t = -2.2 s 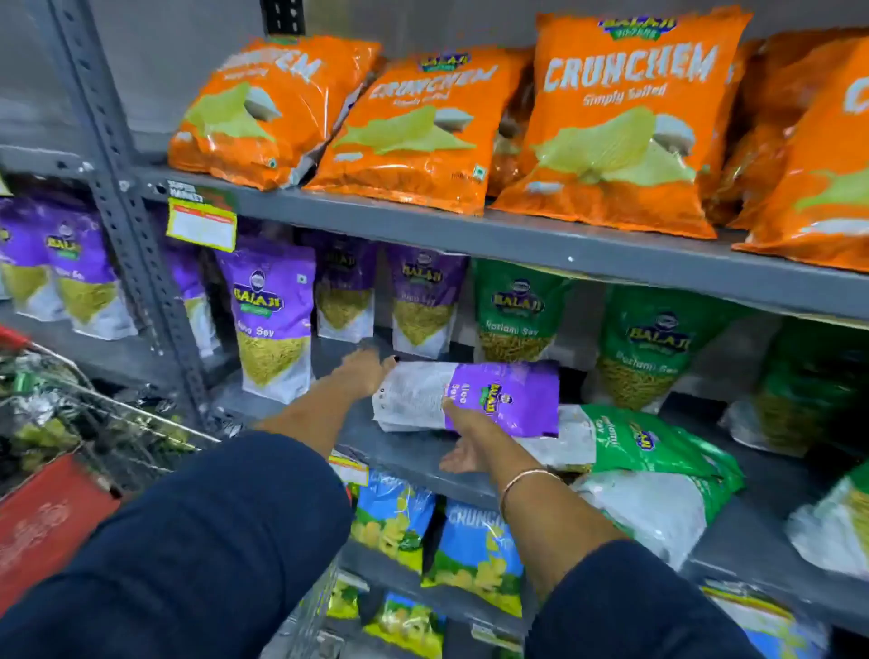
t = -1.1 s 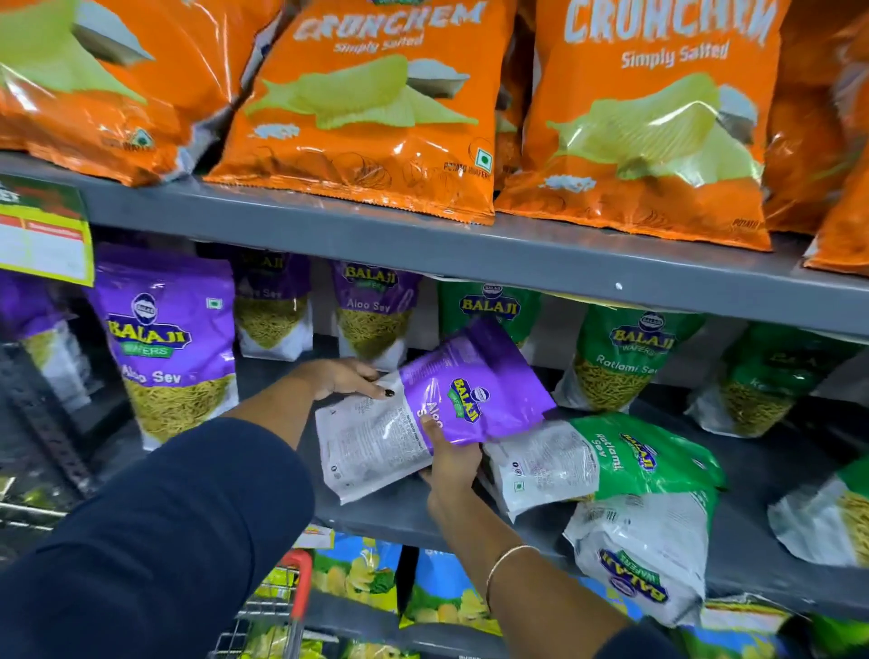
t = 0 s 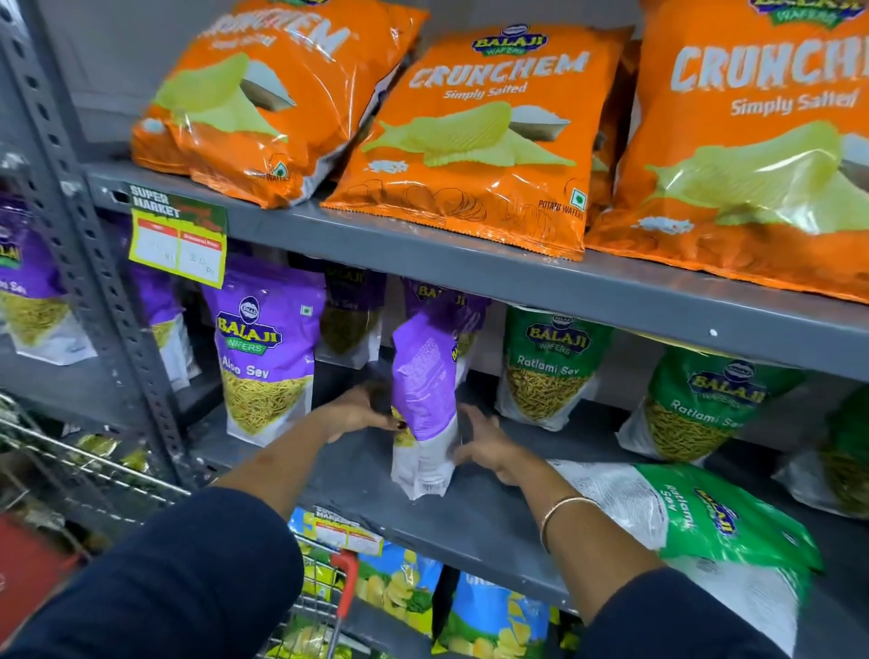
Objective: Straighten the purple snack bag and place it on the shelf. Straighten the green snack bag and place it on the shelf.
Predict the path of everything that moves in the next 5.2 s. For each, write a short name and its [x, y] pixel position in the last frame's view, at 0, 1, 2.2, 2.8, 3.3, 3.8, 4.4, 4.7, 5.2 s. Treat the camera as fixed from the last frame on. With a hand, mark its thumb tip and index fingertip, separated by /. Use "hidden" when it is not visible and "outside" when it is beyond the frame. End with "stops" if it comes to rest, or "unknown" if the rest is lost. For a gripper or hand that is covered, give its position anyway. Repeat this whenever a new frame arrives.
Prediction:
green Ratlami Sev snack bag: [672, 508] [672, 508] [640, 508] [618, 504] [605, 427] [594, 432] [605, 441] [605, 438] [613, 439]
left hand: [401, 433]/[398, 400] [410, 427]/[405, 389] [585, 449]/[565, 447] [578, 496]/[565, 492] [571, 468]/[545, 425] [537, 473]/[539, 452] [550, 470]/[555, 429] [565, 471]/[544, 412] [568, 527]/[540, 529]
right hand: [447, 462]/[452, 415] [443, 450]/[464, 411] [656, 484]/[662, 513] [629, 492]/[640, 500] [624, 456]/[652, 427] [624, 472]/[642, 472] [625, 498]/[635, 447] [620, 496]/[628, 450] [683, 489]/[709, 474]

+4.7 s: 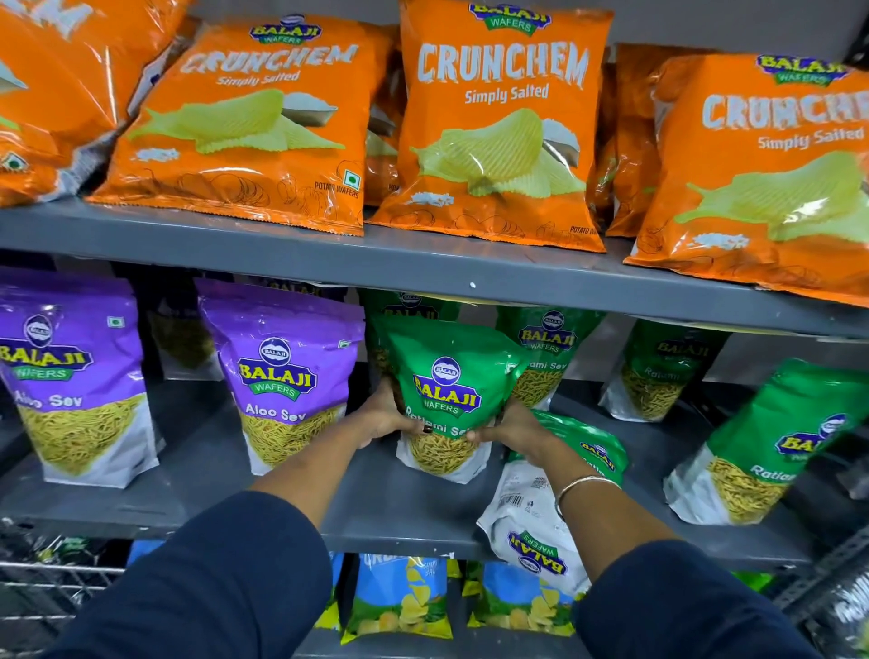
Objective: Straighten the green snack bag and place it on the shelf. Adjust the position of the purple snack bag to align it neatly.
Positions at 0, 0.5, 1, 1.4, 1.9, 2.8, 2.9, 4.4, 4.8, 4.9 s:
green Ratlami Sev snack bag: [546, 500] [546, 500] [567, 498] [605, 495] [611, 413] [590, 415] [595, 419] [604, 427] stops
left hand: [423, 434]/[404, 386] [426, 482]/[406, 491] [571, 457]/[536, 478] [588, 483]/[562, 481] [592, 435]/[567, 401] [593, 459]/[556, 397] [595, 460]/[566, 398] [323, 513]/[296, 514] [271, 452]/[249, 409] [261, 458]/[245, 414]
right hand: [469, 444]/[477, 404] [518, 427]/[539, 410] [588, 464]/[599, 481] [592, 472]/[600, 476] [617, 416]/[619, 391] [602, 484]/[602, 445] [597, 482]/[601, 440] [374, 503]/[388, 466] [285, 458]/[327, 412] [274, 466]/[315, 420]

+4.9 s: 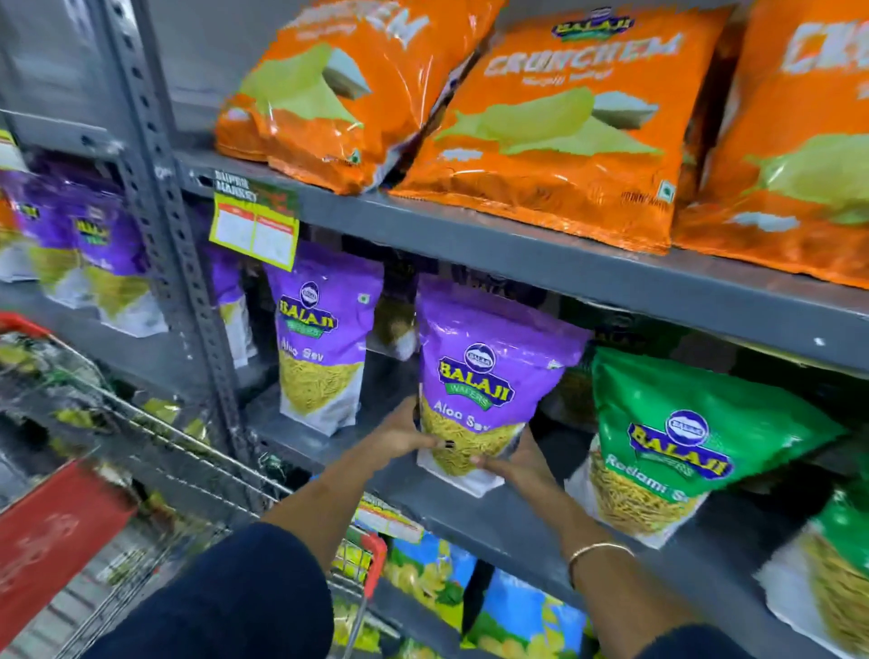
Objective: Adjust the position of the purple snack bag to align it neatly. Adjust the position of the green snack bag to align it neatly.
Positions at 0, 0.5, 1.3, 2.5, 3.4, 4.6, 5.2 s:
purple Aloo Sev snack bag: [485, 387] [461, 394] [445, 393] stops
green Ratlami Sev snack bag: [679, 447] [679, 447] [679, 447] [627, 470] [619, 463] [607, 466] [607, 466]
green Ratlami Sev snack bag: [828, 573] [828, 573] [828, 573] [828, 573] [828, 573] [818, 537] [847, 540]
left hand: [450, 453]/[435, 404] [422, 458]/[408, 412] [459, 499]/[422, 455] [590, 534]/[550, 465] [586, 542]/[553, 479] [821, 643]/[748, 545] [830, 640]/[749, 542]
right hand: [460, 464]/[493, 426] [435, 474]/[471, 432] [538, 529]/[559, 526] [703, 395]/[700, 393] [622, 553]/[644, 514] outside outside

